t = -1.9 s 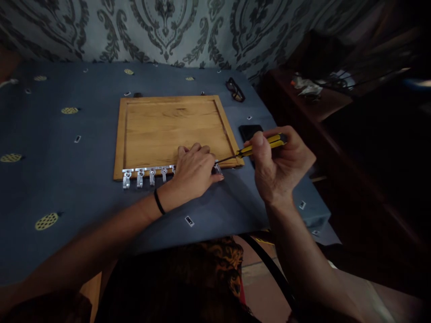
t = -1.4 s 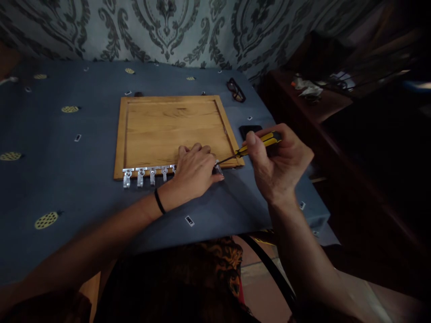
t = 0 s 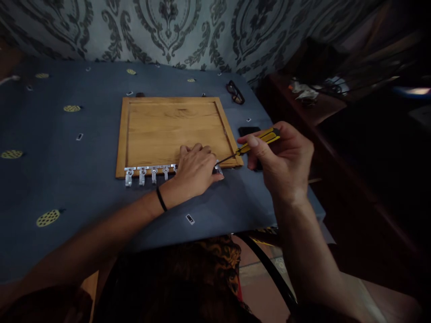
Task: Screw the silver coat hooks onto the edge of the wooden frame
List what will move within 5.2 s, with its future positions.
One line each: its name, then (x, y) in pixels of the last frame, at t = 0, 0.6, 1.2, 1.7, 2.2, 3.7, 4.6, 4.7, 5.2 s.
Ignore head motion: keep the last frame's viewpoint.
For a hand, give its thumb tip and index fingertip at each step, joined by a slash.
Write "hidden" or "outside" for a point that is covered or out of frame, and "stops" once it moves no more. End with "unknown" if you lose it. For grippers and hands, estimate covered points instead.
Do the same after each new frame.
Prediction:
yellow and black screwdriver: (250, 147) (249, 145) (250, 149) (254, 148) (254, 146) (246, 142) (257, 142) (256, 144) (249, 145)
right hand: (245, 135)/(256, 144) (242, 134)/(256, 142) (248, 136)/(257, 145) (258, 134)/(266, 144) (257, 132)/(265, 141) (245, 136)/(248, 125) (272, 127)/(272, 121) (263, 130)/(263, 126) (253, 134)/(253, 132)

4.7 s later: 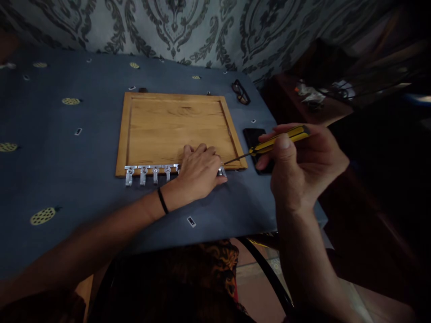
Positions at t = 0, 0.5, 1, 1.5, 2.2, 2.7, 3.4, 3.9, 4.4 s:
yellow and black screwdriver: (267, 147) (258, 148) (256, 145) (263, 146) (257, 146) (252, 145) (255, 147) (266, 146) (265, 145)
right hand: (276, 133)/(276, 128) (264, 136)/(264, 134) (261, 137)/(262, 124) (275, 134)/(269, 130) (262, 134)/(262, 136) (254, 139)/(250, 133) (264, 136)/(254, 137) (281, 133)/(270, 134) (277, 133)/(267, 135)

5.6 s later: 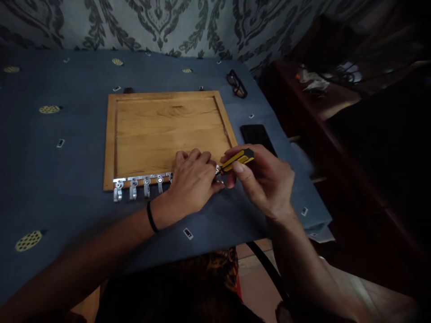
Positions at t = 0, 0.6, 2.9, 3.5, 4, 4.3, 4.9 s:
yellow and black screwdriver: (235, 161) (263, 153) (269, 155) (256, 158) (245, 154) stops
right hand: (236, 164)/(230, 154) (274, 146)/(263, 142) (296, 146)/(269, 144) (254, 165)/(253, 138) (236, 159)/(243, 140) (235, 154)/(242, 141) (229, 155)/(245, 139)

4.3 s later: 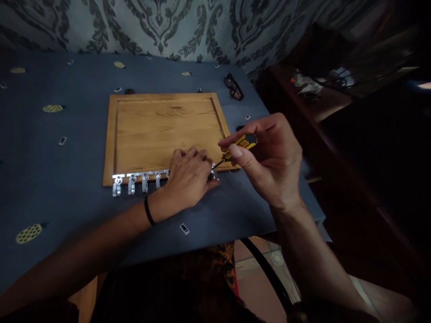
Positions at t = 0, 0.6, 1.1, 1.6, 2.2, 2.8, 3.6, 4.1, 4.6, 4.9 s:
yellow and black screwdriver: (235, 151) (236, 151) (245, 151) (257, 151) (247, 153) (245, 155) (245, 150) (245, 150) (251, 153) (251, 152)
right hand: (226, 149)/(233, 137) (221, 149)/(237, 136) (243, 139)/(254, 139) (266, 138)/(273, 142) (247, 147)/(247, 134) (229, 154)/(239, 132) (230, 150)/(246, 133) (235, 139)/(264, 138) (249, 140)/(271, 143) (247, 139)/(269, 143)

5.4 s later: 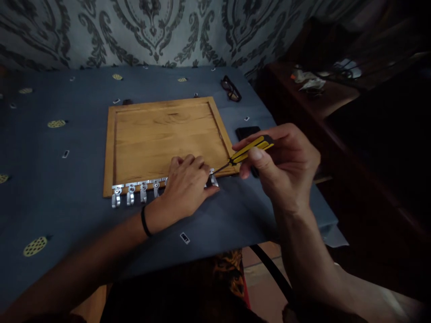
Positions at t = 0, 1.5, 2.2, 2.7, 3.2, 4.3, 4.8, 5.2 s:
yellow and black screwdriver: (242, 155) (234, 159) (248, 158) (240, 159) (239, 157) (244, 159) (242, 158) (241, 156)
right hand: (245, 149)/(250, 145) (225, 153)/(236, 152) (258, 144)/(261, 152) (236, 155)/(237, 149) (224, 153)/(247, 157) (240, 150)/(254, 152) (241, 154)/(234, 142) (225, 150)/(244, 158)

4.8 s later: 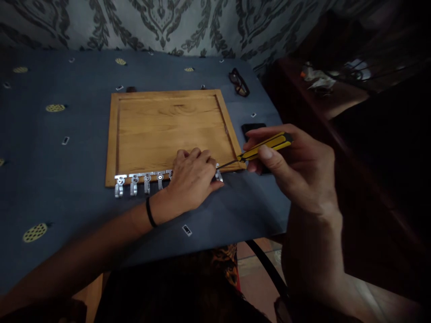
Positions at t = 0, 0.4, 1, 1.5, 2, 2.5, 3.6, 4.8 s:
yellow and black screwdriver: (255, 153) (253, 151) (247, 153) (248, 154) (275, 154) (252, 151) (270, 156) (254, 146)
right hand: (256, 148)/(248, 135) (237, 143)/(256, 153) (229, 149)/(243, 148) (233, 160)/(235, 156) (266, 145)/(265, 143) (250, 145)/(249, 146) (274, 148)/(268, 146) (246, 153)/(235, 145)

